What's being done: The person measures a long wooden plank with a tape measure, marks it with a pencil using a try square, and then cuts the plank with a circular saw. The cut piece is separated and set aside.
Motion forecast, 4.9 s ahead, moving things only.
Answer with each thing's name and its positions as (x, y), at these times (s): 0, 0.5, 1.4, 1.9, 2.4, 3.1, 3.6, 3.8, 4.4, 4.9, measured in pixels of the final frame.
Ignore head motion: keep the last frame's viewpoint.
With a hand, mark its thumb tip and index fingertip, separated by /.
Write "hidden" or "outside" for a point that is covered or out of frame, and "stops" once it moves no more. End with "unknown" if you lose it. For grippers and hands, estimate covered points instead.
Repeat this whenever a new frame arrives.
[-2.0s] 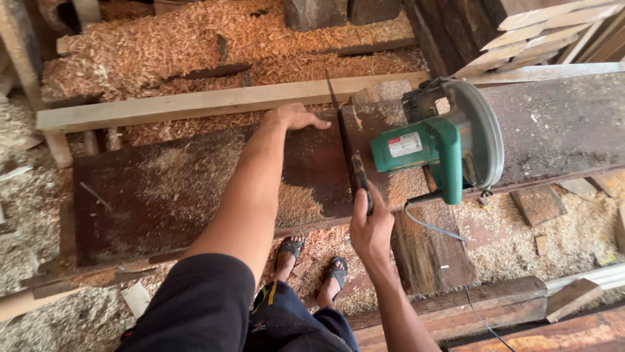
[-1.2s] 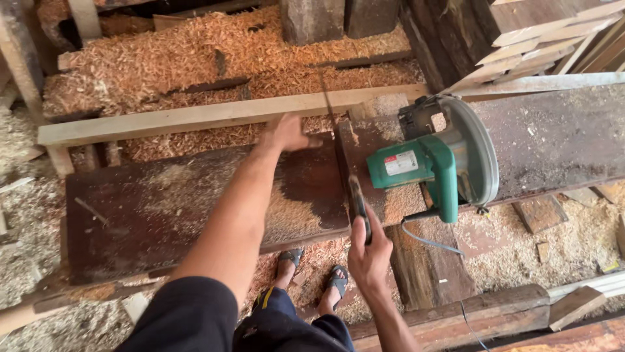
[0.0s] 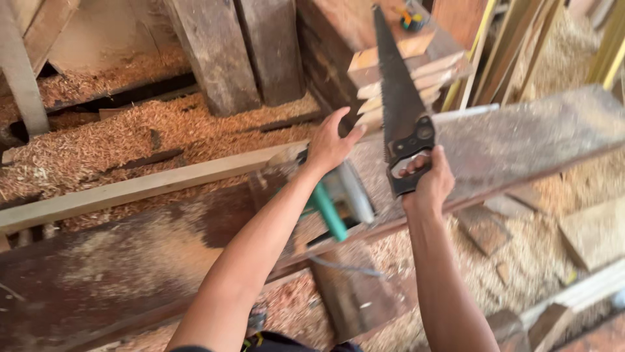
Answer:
hand saw with black handle: (402, 108) (444, 96) (476, 162) (449, 160) (439, 160) (451, 153) stops
yellow, black and green tape measure: (411, 21) (411, 21) (411, 21) (411, 21) (411, 21) (415, 24) (402, 31) (416, 50) (433, 139) (430, 156)
metal try square: hidden hidden (430, 29) (430, 29) (430, 29) (435, 15) (443, 17) (451, 21) (470, 139) (463, 156)
left hand: (364, 129)/(346, 108) (387, 132)/(361, 110) (423, 180)/(425, 163) (414, 199)/(398, 156) (408, 195)/(391, 158) (414, 45)/(411, 15) (404, 50)/(405, 33) (417, 64)/(418, 50) (433, 149)/(424, 126) (430, 167)/(420, 141)
right hand: (439, 149)/(426, 156) (467, 143)/(456, 145) (469, 159)/(462, 163) (436, 169)/(433, 173) (428, 163)/(431, 173) (416, 61)/(424, 59) (439, 61)/(450, 60) (456, 62)/(455, 66) (466, 190)/(465, 193) (469, 200)/(468, 204)

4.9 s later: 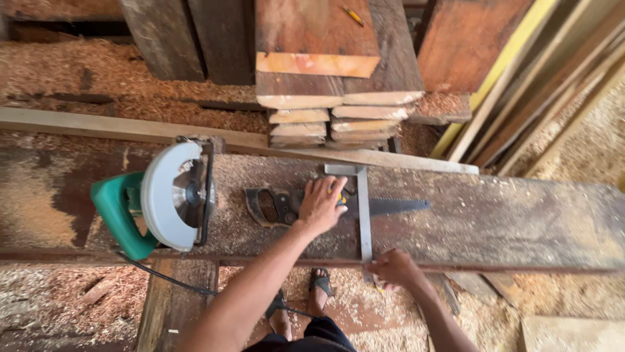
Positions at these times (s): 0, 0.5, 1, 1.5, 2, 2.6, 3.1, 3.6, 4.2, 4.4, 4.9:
yellow, black and green tape measure: (341, 198) (332, 193) (332, 193) (335, 194) (337, 195) (144, 183) (62, 214) (42, 218) hidden hidden hidden
short yellow pencil: (353, 16) (353, 16) (349, 18) (363, 129) (343, 194) hidden hidden hidden hidden hidden hidden
short dark wooden plank piece: (44, 200) (44, 200) (44, 200) (44, 200) (44, 200) (44, 200) (44, 200) (44, 200) (39, 197) (41, 196) (21, 199)
left hand: (346, 209)/(343, 177) (344, 129)/(327, 91) (310, 111)/(284, 73) (356, 197)/(349, 171) (343, 207)/(349, 182) (169, 199)/(136, 158) (75, 234)/(70, 193) (56, 219)/(57, 204) outside outside outside
right hand: (372, 262)/(371, 266) (369, 54)/(372, 58) (356, 18)/(359, 14) (363, 135)/(371, 114) (344, 202)/(361, 170) (180, 176)/(181, 168) (68, 215)/(86, 211) (112, 221)/(126, 201) (129, 206)/(157, 206) (131, 214)/(161, 210) (116, 216)/(145, 203)

